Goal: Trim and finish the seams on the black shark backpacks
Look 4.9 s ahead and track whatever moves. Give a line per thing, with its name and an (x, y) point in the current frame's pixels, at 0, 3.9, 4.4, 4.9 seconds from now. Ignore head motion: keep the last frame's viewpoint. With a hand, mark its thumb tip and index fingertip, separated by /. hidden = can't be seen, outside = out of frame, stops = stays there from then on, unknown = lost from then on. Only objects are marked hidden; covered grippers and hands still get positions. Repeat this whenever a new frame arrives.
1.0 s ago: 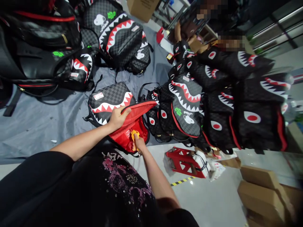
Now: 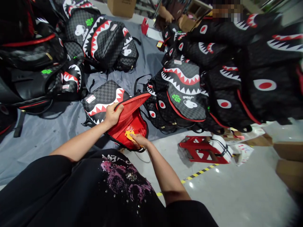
yellow air blow gun: (130, 135) hidden (168, 131) (153, 119)
black checkered shark backpack: (113, 112) (221, 79) stops
black checkered shark backpack: (96, 37) (111, 48) (148, 78) (134, 109)
left hand: (124, 104)/(118, 112) (112, 73)/(109, 71) (111, 18)/(104, 38) (119, 93)/(108, 85)

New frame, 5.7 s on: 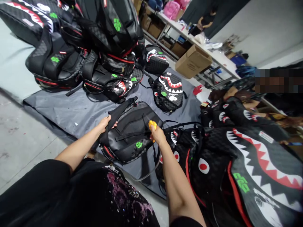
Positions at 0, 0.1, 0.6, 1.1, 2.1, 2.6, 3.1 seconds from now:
yellow air blow gun: (152, 126) (139, 139) (141, 136) (152, 133) (182, 159) (156, 183) (133, 160)
black checkered shark backpack: (132, 132) (131, 133) (131, 132) (133, 132) (136, 133) (139, 133) (142, 131)
left hand: (114, 115)/(116, 119) (112, 115)/(115, 118) (112, 117)/(116, 120) (123, 122)/(125, 119) (138, 142)/(140, 143) (120, 129)/(120, 127) (123, 127)/(125, 132)
right hand: (148, 128)/(148, 131) (140, 132)/(142, 136) (141, 131)/(142, 137) (151, 131)/(152, 137) (177, 159)/(176, 164) (155, 183)/(156, 185) (132, 164)/(134, 165)

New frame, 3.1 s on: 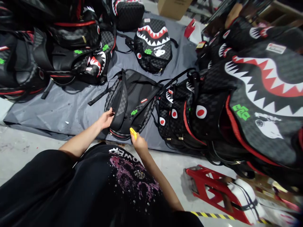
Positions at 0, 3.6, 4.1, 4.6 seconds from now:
black checkered shark backpack: (132, 104) (143, 111) (132, 109) (126, 105)
left hand: (112, 108)/(115, 113) (160, 129)/(150, 126) (140, 92)/(131, 97) (123, 83)/(120, 95)

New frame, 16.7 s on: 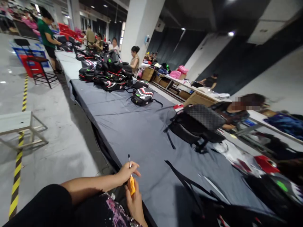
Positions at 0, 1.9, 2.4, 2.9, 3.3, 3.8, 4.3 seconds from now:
yellow air blow gun: (132, 185) (120, 118) (118, 116) (116, 114) (113, 96) (108, 90) (112, 85)
black checkered shark backpack: (143, 95) (137, 91) (123, 86) (104, 86) (101, 90) stops
left hand: (138, 166)/(138, 166) (129, 107)/(129, 108) (122, 82)/(121, 87) (90, 88)/(89, 92) (97, 95)/(97, 91) (98, 91)/(99, 93) (100, 94)/(103, 93)
right hand: (125, 189)/(128, 179) (121, 116)/(117, 120) unknown

